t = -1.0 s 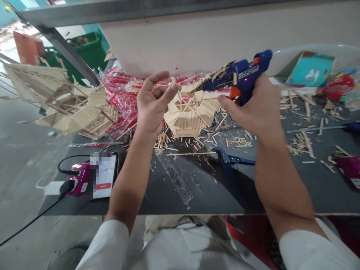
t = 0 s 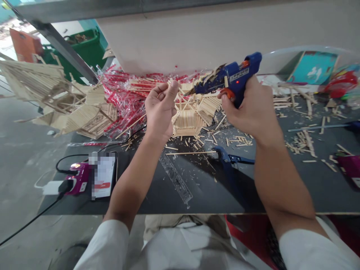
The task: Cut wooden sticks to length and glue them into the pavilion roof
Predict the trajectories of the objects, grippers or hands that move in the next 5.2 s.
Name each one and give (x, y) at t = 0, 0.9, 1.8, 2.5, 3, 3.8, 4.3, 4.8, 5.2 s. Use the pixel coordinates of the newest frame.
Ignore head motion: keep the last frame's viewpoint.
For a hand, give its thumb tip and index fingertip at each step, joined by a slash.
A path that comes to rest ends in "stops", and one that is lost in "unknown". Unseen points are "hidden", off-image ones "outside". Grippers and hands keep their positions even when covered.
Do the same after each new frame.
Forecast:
blue hot glue gun: (235, 79) (258, 68) (251, 107) (240, 111) (225, 117) stops
short wooden stick: (172, 83) (174, 81) (170, 79) (196, 106) (203, 106) (208, 102) (206, 100) (192, 86) (189, 95)
left hand: (174, 76)/(170, 86) (182, 82)/(166, 81) (176, 86)/(161, 80) (203, 110)/(189, 90) (210, 107)/(194, 89) (214, 101)/(196, 92) (182, 88)/(163, 58) (167, 84)/(164, 83) (169, 89)/(169, 87)
right hand: (220, 96)/(227, 83) (241, 93)/(249, 89) (248, 118)/(262, 122) (195, 115)/(209, 111) (199, 112)/(227, 108) (210, 105)/(221, 105) (210, 101)/(215, 99) (195, 89)/(195, 87) (195, 98)/(193, 99)

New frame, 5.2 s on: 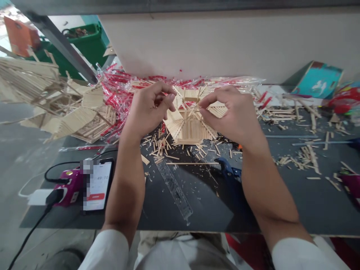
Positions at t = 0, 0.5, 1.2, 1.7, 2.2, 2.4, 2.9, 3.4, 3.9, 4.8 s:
short wooden stick: (197, 106) (193, 109) (189, 110) (189, 110) (191, 110) (192, 110) (193, 109) (195, 110) (196, 111) (199, 111)
left hand: (175, 98)/(175, 97) (175, 102)/(177, 100) (179, 104)/(177, 105) (179, 106)/(178, 106) (188, 110)/(187, 104) (191, 117)/(194, 109) (192, 115)/(196, 110) (190, 114)/(194, 110) (191, 112)/(195, 113) (190, 113)/(194, 114)
right hand: (203, 110)/(201, 111) (199, 112)/(195, 114) (197, 110)/(192, 112) (196, 112)/(192, 113) (197, 111)/(193, 105) (199, 111)/(195, 104) (196, 109)/(193, 102) (196, 108)/(193, 100) (200, 115)/(198, 100) (208, 116)/(205, 102)

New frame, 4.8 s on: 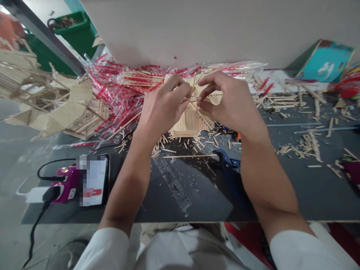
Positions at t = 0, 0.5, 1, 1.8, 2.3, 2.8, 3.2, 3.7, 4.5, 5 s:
short wooden stick: (193, 99) (193, 100) (193, 99) (193, 100) (186, 100) (183, 100) (183, 100) (189, 99) stops
left hand: (184, 102)/(188, 103) (183, 101)/(188, 99) (186, 101)/(188, 99) (187, 100)/(190, 98) (177, 104)/(179, 95) (177, 102)/(180, 96) (178, 103)/(181, 96) (186, 102)/(188, 98) (183, 103)/(185, 97) (167, 89)/(167, 93)
right hand: (203, 105)/(199, 89) (201, 105)/(198, 89) (201, 104)/(196, 91) (201, 104)/(195, 91) (194, 103)/(191, 98) (190, 99)/(186, 102) (189, 104)/(186, 101) (198, 103)/(195, 101) (198, 97)/(195, 96) (219, 80)/(219, 81)

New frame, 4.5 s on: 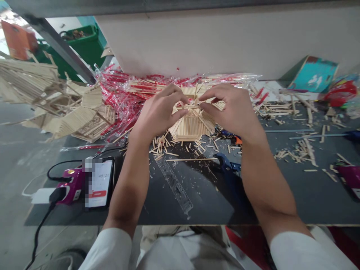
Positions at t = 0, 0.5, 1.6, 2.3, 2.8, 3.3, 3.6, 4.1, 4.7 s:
left hand: (186, 110)/(188, 105) (173, 98)/(173, 101) (182, 110)/(187, 104) (179, 109)/(181, 105) (175, 107)/(177, 108) (164, 108)/(167, 108) (158, 110)/(162, 111) (155, 108)/(155, 106) (170, 108)/(172, 110)
right hand: (200, 105)/(197, 104) (218, 91)/(218, 92) (215, 91)/(208, 94) (210, 99)/(207, 99) (211, 99)/(208, 98) (207, 99)/(213, 98) (214, 96)/(215, 103) (230, 96)/(234, 93) (250, 82)/(241, 79)

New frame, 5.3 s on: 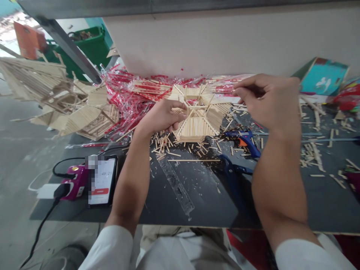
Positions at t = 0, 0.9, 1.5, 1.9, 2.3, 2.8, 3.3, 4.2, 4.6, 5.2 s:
left hand: (186, 117)/(186, 115) (74, 51)/(92, 53) (141, 100)/(142, 95) (155, 107)/(154, 100) (165, 116)/(161, 119) (169, 123)/(161, 126) (173, 129)/(164, 126) unknown

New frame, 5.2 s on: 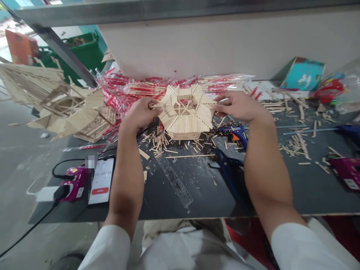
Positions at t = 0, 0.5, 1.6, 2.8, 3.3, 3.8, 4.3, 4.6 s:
left hand: (161, 111)/(157, 105) (155, 116)/(154, 108) (185, 117)/(187, 117) (188, 115)/(190, 93) (193, 114)/(200, 104) stops
right hand: (211, 110)/(213, 104) (229, 92)/(231, 92) (232, 124)/(236, 120) (200, 105)/(201, 104) (198, 108)/(199, 111) (197, 106)/(197, 113) (196, 106)/(195, 112) (195, 106)/(194, 111)

